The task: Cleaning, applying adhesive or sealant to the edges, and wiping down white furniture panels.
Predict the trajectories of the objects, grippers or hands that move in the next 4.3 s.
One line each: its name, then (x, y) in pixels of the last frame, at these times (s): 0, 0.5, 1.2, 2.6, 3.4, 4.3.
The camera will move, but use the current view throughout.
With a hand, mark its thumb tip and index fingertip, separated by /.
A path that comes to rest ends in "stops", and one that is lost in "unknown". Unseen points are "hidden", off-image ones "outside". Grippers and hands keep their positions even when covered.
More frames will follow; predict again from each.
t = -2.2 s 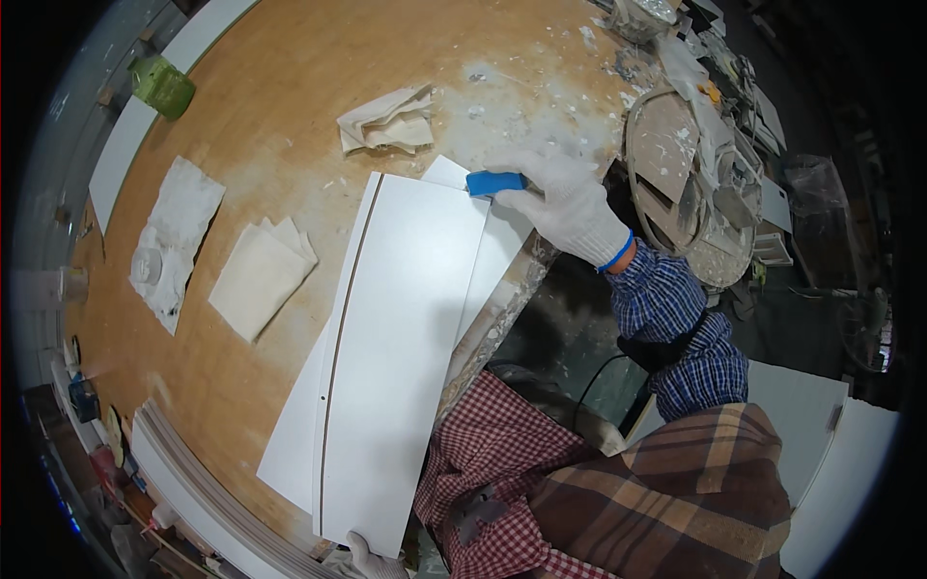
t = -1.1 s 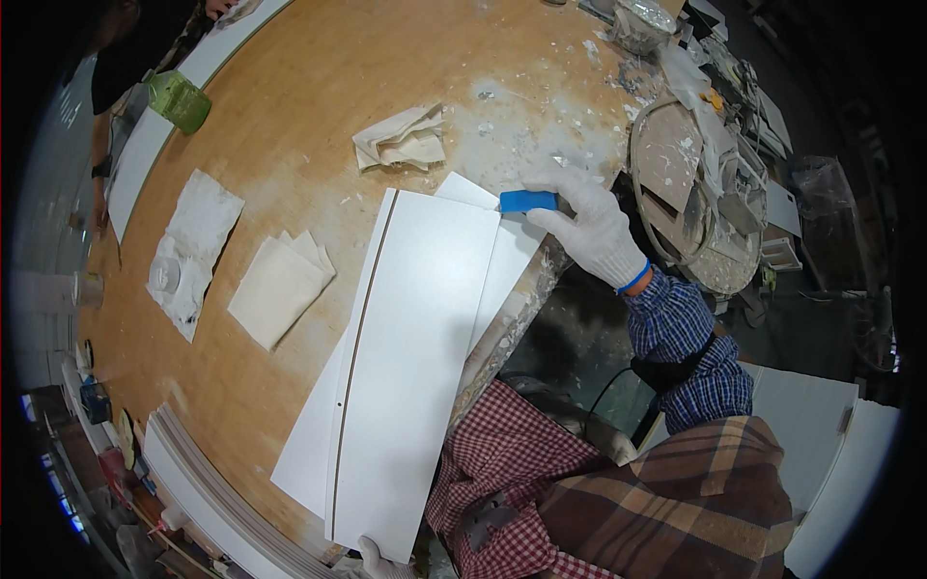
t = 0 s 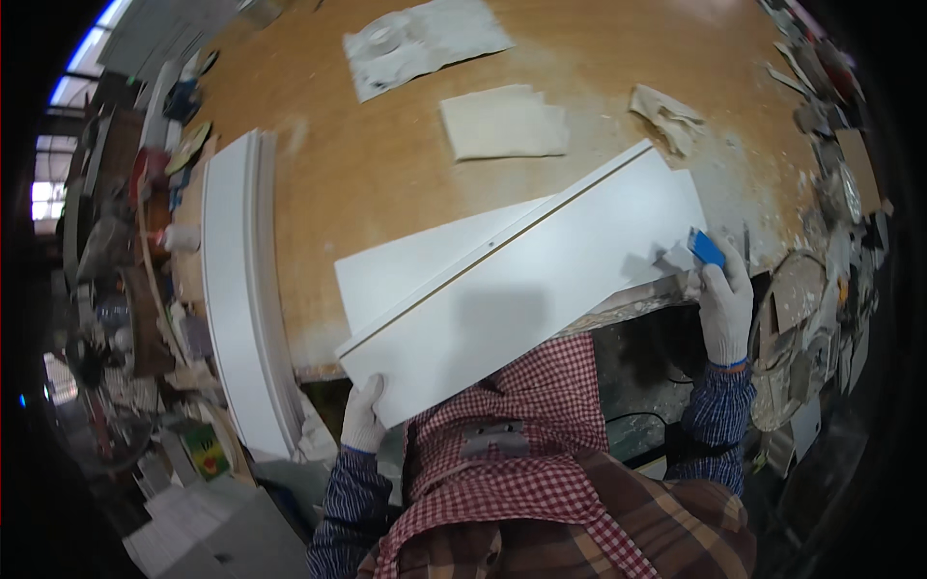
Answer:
white panel with a long groove: (514, 287) (451, 376) (178, 406) (168, 378) (239, 187) (239, 187)
small blue tool: (705, 249) (568, 356) (392, 359) (565, 211) (595, 214) (587, 208)
left hand: (376, 377)/(383, 361) (381, 402)/(389, 373) (276, 453)/(280, 429) (263, 449)/(263, 443) (383, 336)/(370, 320) (386, 334)/(373, 316)
right hand: (709, 265)/(708, 234) (585, 371)/(562, 336) (401, 375)/(384, 342) (569, 232)/(562, 207) (601, 227)/(600, 212) (597, 222)/(594, 210)

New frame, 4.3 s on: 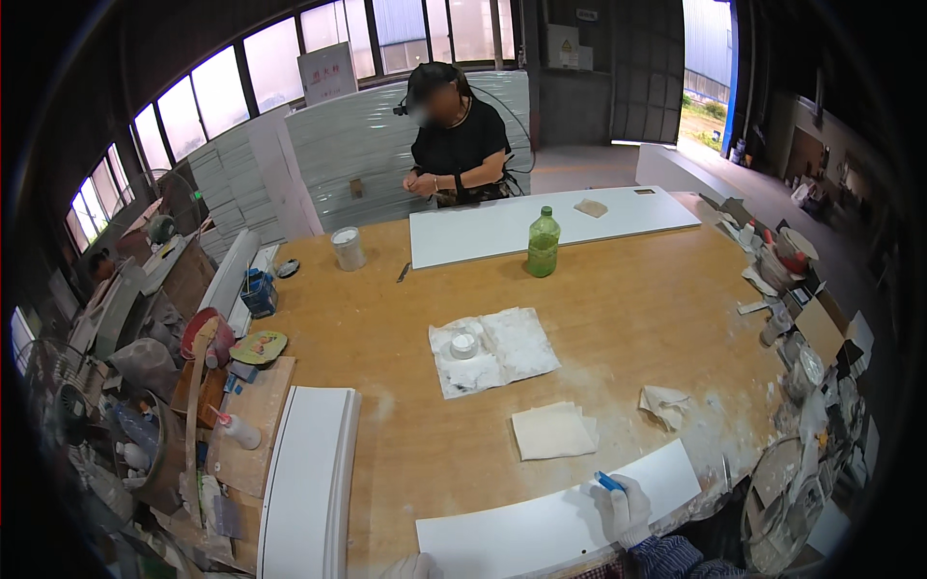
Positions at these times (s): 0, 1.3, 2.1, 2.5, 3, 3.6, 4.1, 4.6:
small blue tool: (608, 482) (587, 471) (587, 540) (470, 547) (490, 550) (524, 568) (519, 565) (632, 554)
orange air blow gun with hose: (822, 436) (822, 436) (822, 436) (822, 436) (822, 436) (837, 467) (839, 459) (842, 447)
left hand: (435, 572)/(427, 557) (416, 545)/(405, 531) (610, 527)/(606, 514) (499, 539)/(497, 532) (521, 541)/(508, 532) (556, 559)/(546, 560) (546, 560)/(548, 556) (662, 554)/(662, 540)
right hand: (616, 490)/(612, 482) (590, 488)/(590, 470) (598, 570)/(603, 533) (789, 436)/(784, 435) (753, 412)/(758, 422) (812, 448)/(807, 454) (857, 473)/(856, 473) (746, 538)/(737, 532)

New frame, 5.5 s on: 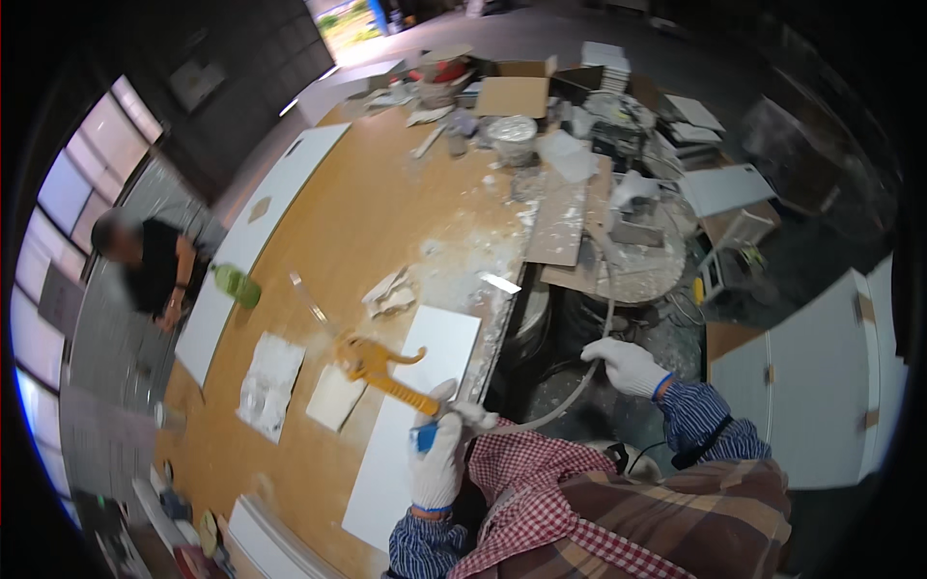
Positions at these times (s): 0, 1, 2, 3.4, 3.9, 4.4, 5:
small blue tool: (426, 434) (390, 359) (546, 302) (368, 279) (375, 291) stops
orange air blow gun with hose: (374, 365) (542, 317) (585, 294) (583, 334) (563, 348) (577, 334) (554, 356)
flat metal blade: (500, 284) (500, 284) (496, 274) (399, 254) (407, 274) stops
left hand: (454, 415)/(454, 383) (391, 355)/(389, 344) (524, 293)/(521, 288) (384, 267)/(371, 260) (390, 282)/(381, 280) (402, 277)/(400, 279) (393, 282)/(385, 281)
right hand: (607, 365)/(590, 358) (551, 328)/(555, 307) (588, 331)/(584, 321) (578, 377)/(580, 361) (566, 388)/(580, 383) (577, 370)/(584, 363) (550, 396)/(561, 382)

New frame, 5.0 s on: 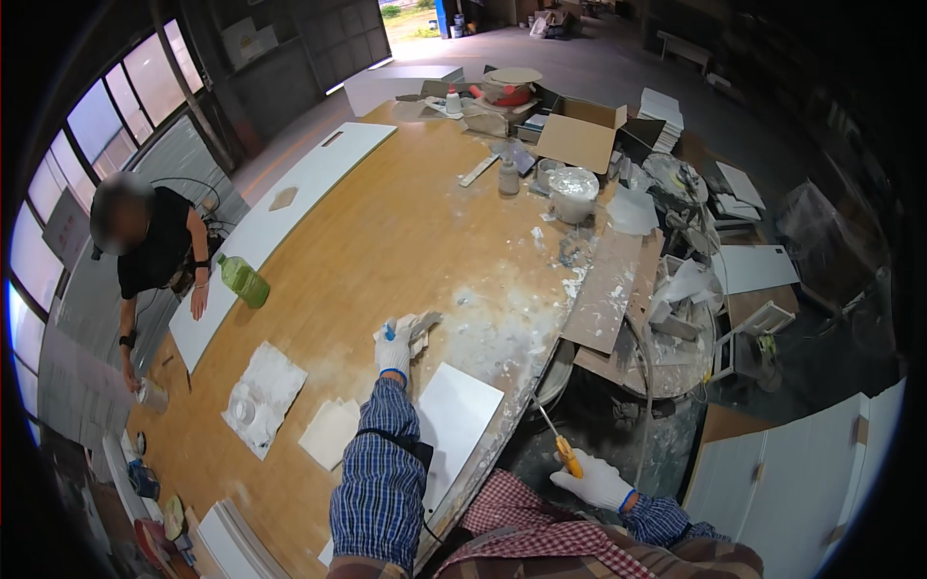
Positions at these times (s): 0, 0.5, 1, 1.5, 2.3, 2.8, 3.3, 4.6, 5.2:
small blue tool: (390, 333) (378, 327) (490, 315) (482, 345) (353, 447) (294, 360) (397, 332) (376, 501) (330, 572)
orange air blow gun with hose: (569, 456) (608, 443) (607, 452) (603, 444) (569, 459) (580, 454) (585, 460) (620, 468) outside
flat metal blade: (424, 323) (416, 312) (532, 309) (547, 290) stops
folded cream cloth: (329, 433) (329, 433) (329, 433) (329, 433) (336, 423) (322, 323) (416, 317) (434, 491) (316, 546)
crumpled cream rag: (416, 342) (416, 342) (416, 342) (416, 342) (416, 342) (416, 342) hidden (408, 451) (302, 531)
left hand: (406, 325)/(396, 319) (392, 319)/(383, 308) (512, 316)/(508, 312) (497, 346)/(495, 335) (349, 450)/(342, 438) (314, 352)/(316, 349) (402, 334)/(392, 335) (403, 497)/(399, 482) (335, 562)/(330, 549)
right hand: (551, 479)/(563, 462) (584, 458)/(589, 437) (585, 470)/(588, 444) (582, 463)/(582, 443) (556, 487)/(553, 456) (564, 481)/(564, 449) (567, 481)/(571, 453) (596, 483)/(596, 448) outside/(479, 573)

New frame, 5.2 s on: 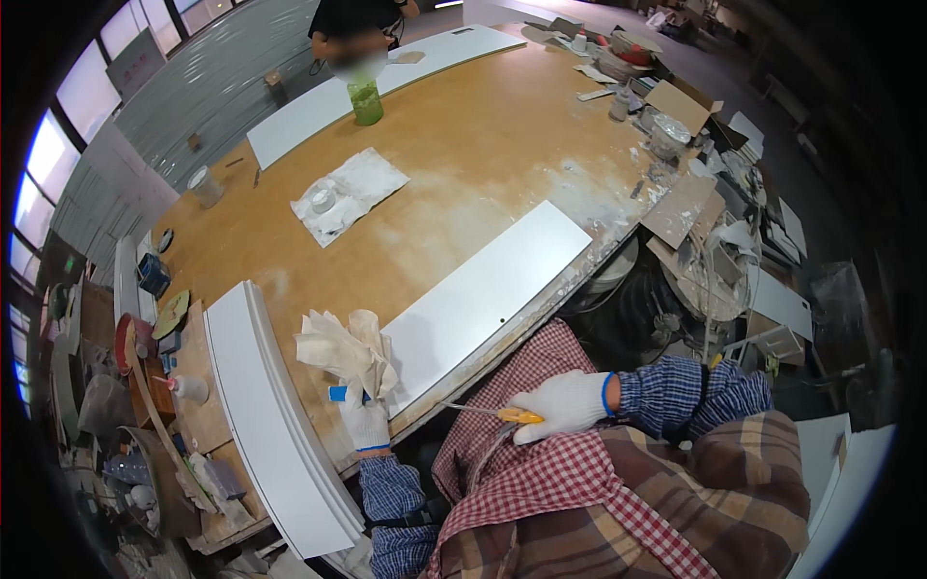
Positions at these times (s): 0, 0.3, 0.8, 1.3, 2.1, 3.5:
orange air blow gun with hose: (517, 415) (451, 398) (439, 339) (536, 267) (497, 417) (480, 369)
left hand: (353, 381)/(352, 366) (357, 380)/(353, 362) (360, 382)/(356, 365) (357, 383)/(351, 366) (375, 383)/(365, 366) (366, 375)/(365, 359)
right hand: (516, 439)/(525, 410) (461, 415)/(481, 391) (454, 357)/(490, 347) (538, 287)/(564, 301) (503, 437)/(519, 412) (493, 385)/(505, 359)

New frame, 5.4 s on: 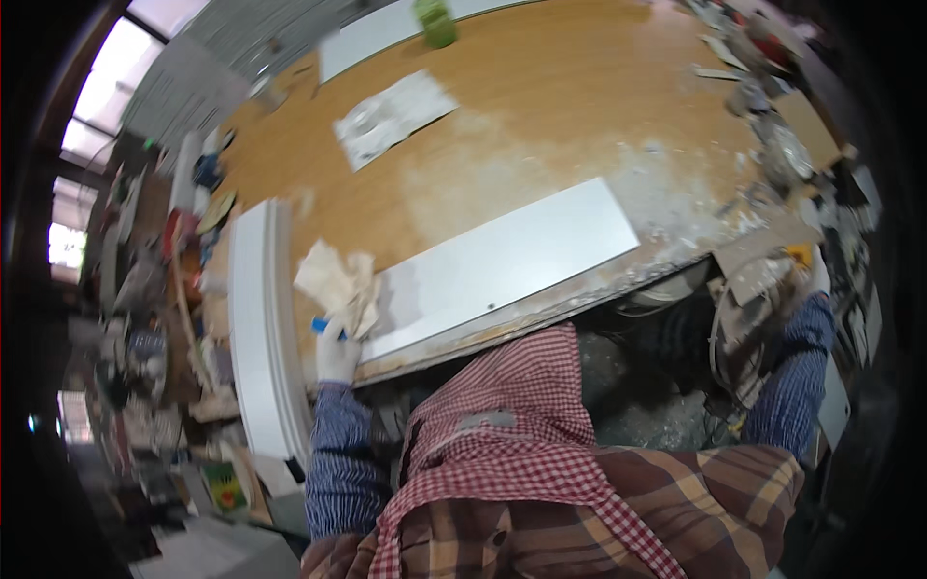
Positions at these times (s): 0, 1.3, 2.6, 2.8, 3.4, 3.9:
small blue tool: (320, 326) (308, 205) (366, 323) stops
folded cream cloth: (339, 284) (564, 336) (540, 234) (579, 212) (510, 252) (466, 269)
crumpled cream rag: (322, 269) (356, 195) (317, 172) stops
left hand: (359, 323)/(358, 311) (326, 202)/(328, 203) (367, 319)/(360, 304) (368, 321)/(362, 305) stops
right hand: (823, 243)/(810, 245) (592, 316)/(590, 304) (514, 248)/(526, 218) (551, 216)/(568, 189) (493, 270)/(495, 242) (440, 286)/(446, 247)

